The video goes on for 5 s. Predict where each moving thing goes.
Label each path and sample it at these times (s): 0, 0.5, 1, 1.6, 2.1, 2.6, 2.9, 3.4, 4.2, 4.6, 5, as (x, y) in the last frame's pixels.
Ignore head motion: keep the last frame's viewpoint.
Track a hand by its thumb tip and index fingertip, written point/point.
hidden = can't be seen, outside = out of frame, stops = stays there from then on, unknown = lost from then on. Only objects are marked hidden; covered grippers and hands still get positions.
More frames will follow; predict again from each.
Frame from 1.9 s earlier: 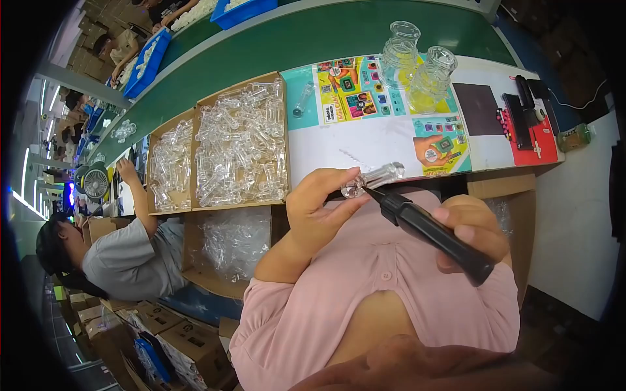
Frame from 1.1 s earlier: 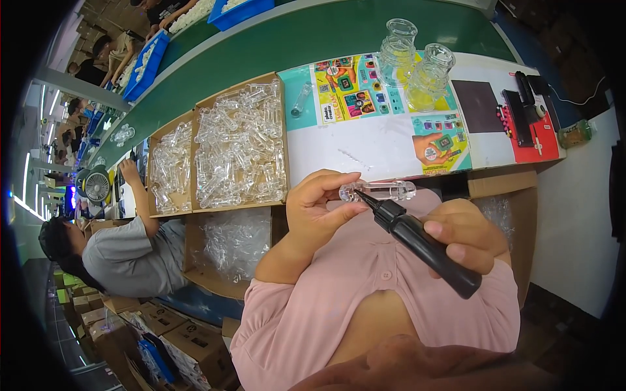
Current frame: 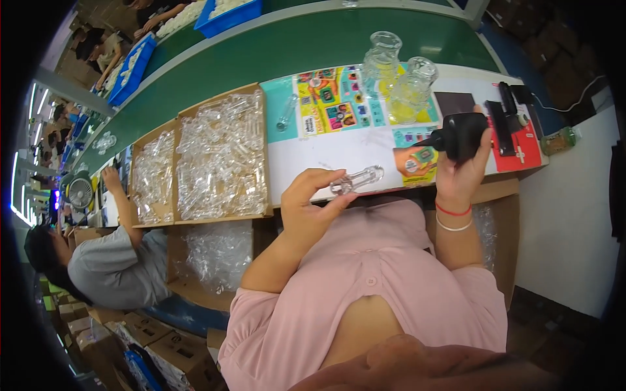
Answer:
black glue bottle: (460, 137) (476, 111) (444, 127) stops
clear plastic figurine arm: (357, 180) (370, 171) (385, 153) (451, 148) (448, 158) (409, 184) (403, 189) (400, 211) (320, 227) (285, 232) (262, 229)
clear plastic figurine body: (413, 90) (413, 90) (413, 90) (413, 90) (391, 104) (367, 156) (366, 162) (364, 182) (321, 168) (280, 194) (245, 190)
left hand: (351, 198)/(341, 174) (359, 151)/(360, 144) (381, 134)/(384, 138) (396, 125)/(381, 106) (404, 149)/(377, 110) (369, 206)/(344, 148) (367, 214)/(340, 154) (366, 234)/(347, 163) (351, 216)/(314, 164) (285, 227)/(293, 179) (252, 217)/(255, 181)
right hand: (491, 130)/(477, 108) (472, 107)/(480, 105) (493, 123)/(513, 116) (466, 146)/(467, 129) (466, 151)/(461, 132) (418, 185)/(411, 155) (411, 189)/(406, 161) (445, 205)/(423, 146) (368, 164)/(387, 110) (326, 225)/(294, 205) (296, 106)/(283, 93)

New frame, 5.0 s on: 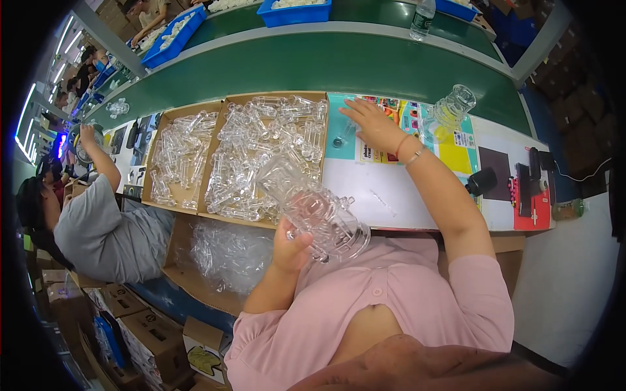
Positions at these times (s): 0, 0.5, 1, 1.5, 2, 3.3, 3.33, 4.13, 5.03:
black glue bottle: (481, 182) (481, 182) (481, 182) (481, 182) (481, 182) (481, 182) (481, 182) (478, 182) (488, 196)
clear plastic figurine arm: (309, 246) (336, 234) (394, 262) (398, 269) (406, 270) (481, 195) (481, 190) hidden (298, 81)
clear plastic figurine arm: (344, 134) (396, 178) (434, 209) (433, 227) (436, 248) (449, 194) (453, 190) (357, 71) (338, 76)
clear plastic figurine body: (313, 207) (344, 197) (395, 218) (408, 227) (411, 235) (451, 229) (454, 226) (337, 61) (317, 71)
left hand: (306, 234)/(307, 195) (345, 233)/(322, 181) (379, 254)/(356, 188) (387, 256)/(367, 192) (383, 265)/(379, 203) (390, 244)/(408, 246) (389, 238)/(408, 240) (315, 66)/(312, 41) (187, 156)/(180, 147)
right hand: (355, 127)/(347, 111) (405, 183)/(401, 171) (434, 217)/(428, 190) (425, 230)/(424, 203) (433, 247)/(424, 208) (433, 220)/(440, 208) (437, 219)/(444, 207) (489, 197)/(489, 174) (480, 200)/(484, 187)

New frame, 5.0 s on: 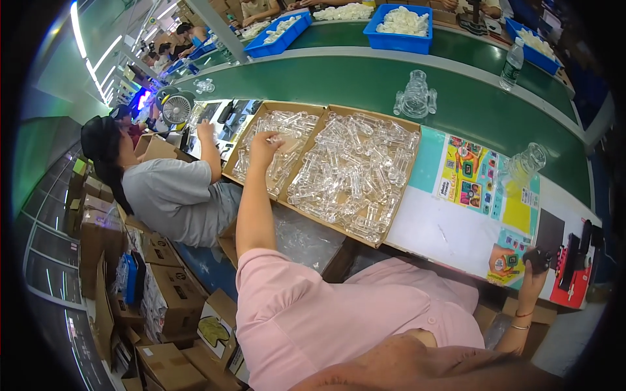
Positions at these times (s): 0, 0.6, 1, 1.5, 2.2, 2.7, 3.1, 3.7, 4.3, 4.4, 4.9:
black glue bottle: (537, 260) (526, 246) (564, 265) (532, 301) (527, 305) (524, 315) (509, 335) (508, 344) (496, 345) (499, 342) (529, 274)
clear plastic figurine arm: (279, 142) (454, 225) (502, 268) (507, 272) (507, 277) (505, 277) (504, 282) (494, 301) (500, 289) (499, 285) (495, 265)
left hand: (282, 145)/(278, 134) (420, 215)/(425, 198) (462, 264)/(470, 241) (462, 271)/(472, 252) (458, 273)/(471, 260) (457, 270)/(474, 264) (457, 272)/(475, 263) (460, 296)/(465, 264) (458, 283)/(461, 261) (456, 280)/(460, 261) (458, 262)/(462, 247)
right hand: (529, 263)/(536, 251) (522, 260)/(546, 238) (576, 278)/(578, 251) (532, 309)/(541, 273) (526, 314)/(536, 280) (515, 319)/(534, 291) (483, 344)/(517, 321) (479, 365)/(516, 336) (464, 360)/(503, 343) (469, 359)/(507, 338) (543, 276)/(536, 252)

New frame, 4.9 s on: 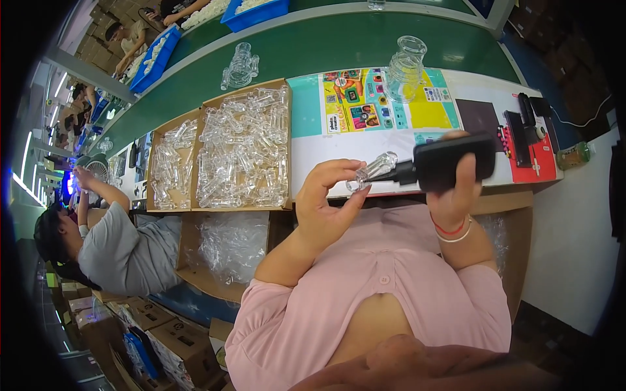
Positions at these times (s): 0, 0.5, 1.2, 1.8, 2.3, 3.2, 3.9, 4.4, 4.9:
black glue bottle: (448, 162) (437, 132) (434, 137) (444, 141) (448, 156) (442, 218) (442, 221) (439, 245) (433, 246)
clear plastic figurine arm: (372, 171) (335, 127) (342, 123) stops
clear plastic figurine arm: hidden hidden (267, 148) (359, 175) (378, 177) (381, 177) (372, 182) (379, 198) (379, 206)
left hand: (363, 187)/(351, 171) (348, 141)/(332, 129) (269, 150)/(262, 138) (360, 180)/(355, 164) (362, 196)/(357, 176) (365, 208)/(349, 192) (358, 203)/(356, 193) (364, 214)/(357, 187) (366, 221)/(354, 191)
right hand: (472, 158)/(450, 137) (453, 121)/(439, 118) (451, 124)/(438, 124) (461, 129)/(446, 130) (477, 142)/(450, 134) (438, 245)/(452, 191) (438, 239)/(451, 193) (423, 273)/(452, 230) (426, 277)/(453, 234)

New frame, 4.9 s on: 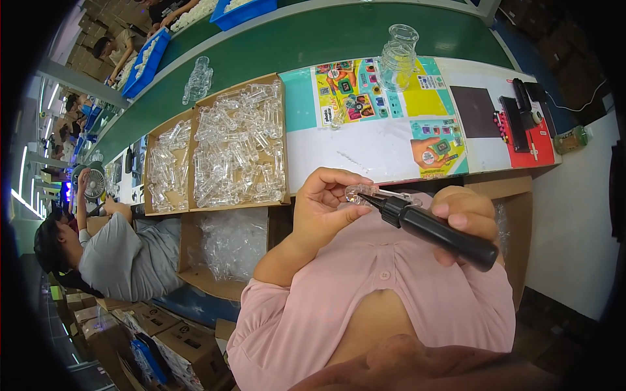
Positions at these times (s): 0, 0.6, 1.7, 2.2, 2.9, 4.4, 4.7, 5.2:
black glue bottle: (438, 233) (424, 252) (491, 100) (478, 87) stops
clear plastic figurine body: (398, 58) (398, 58) (398, 58) (398, 58) (398, 58) (411, 178) (409, 266) (318, 160)
clear plastic figurine arm: (379, 195) (373, 179) (391, 167) (401, 148) (448, 133) hidden hidden hidden
left hand: (367, 211)/(354, 181) (363, 201)/(348, 182) (378, 160)/(374, 140) (392, 135)/(393, 126) (414, 115)/(396, 99) (393, 236)/(388, 165) (389, 267)/(415, 235) (368, 212)/(326, 166)
right hand: (431, 265)/(457, 219) (408, 271)/(436, 250) (497, 109)/(494, 101) (469, 87)/(483, 82) (458, 133)/(457, 115) (501, 201)/(466, 137) (438, 246)/(406, 227) (363, 192)/(370, 122)

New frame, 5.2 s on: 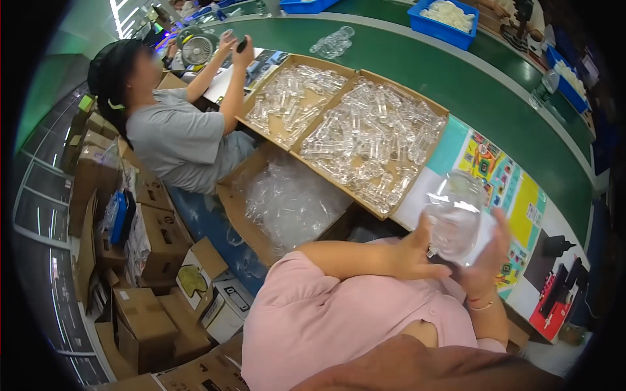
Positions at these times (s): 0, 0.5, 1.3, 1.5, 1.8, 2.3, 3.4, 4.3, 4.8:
clear plastic figurine body: (454, 217) (416, 198) (461, 206) (468, 216) (470, 227) (463, 302) (499, 272) (473, 85) (529, 159)
clear plastic figurine arm: (462, 180) (462, 180) (485, 234) (486, 240) (484, 245) hidden (497, 234) (474, 88) hidden
clear plastic figurine arm: hidden (387, 231) (419, 234) (423, 239) (422, 245) hidden hidden hidden hidden
left hand: (437, 274)/(444, 220) (394, 214)/(410, 191) (442, 233)/(445, 194) (447, 242)/(450, 201) (446, 255)/(451, 208) (423, 302)/(462, 269) (449, 261)/(480, 244) (452, 82)/(460, 63) (483, 155)/(507, 153)
right hand: (456, 261)/(500, 219) (445, 224)/(431, 212) (505, 230)/(485, 208) (504, 238)/(487, 216) (496, 250)/(486, 229) (496, 302)/(479, 260) (494, 264)/(502, 254) (412, 374)/(417, 374) (418, 379)/(425, 383)

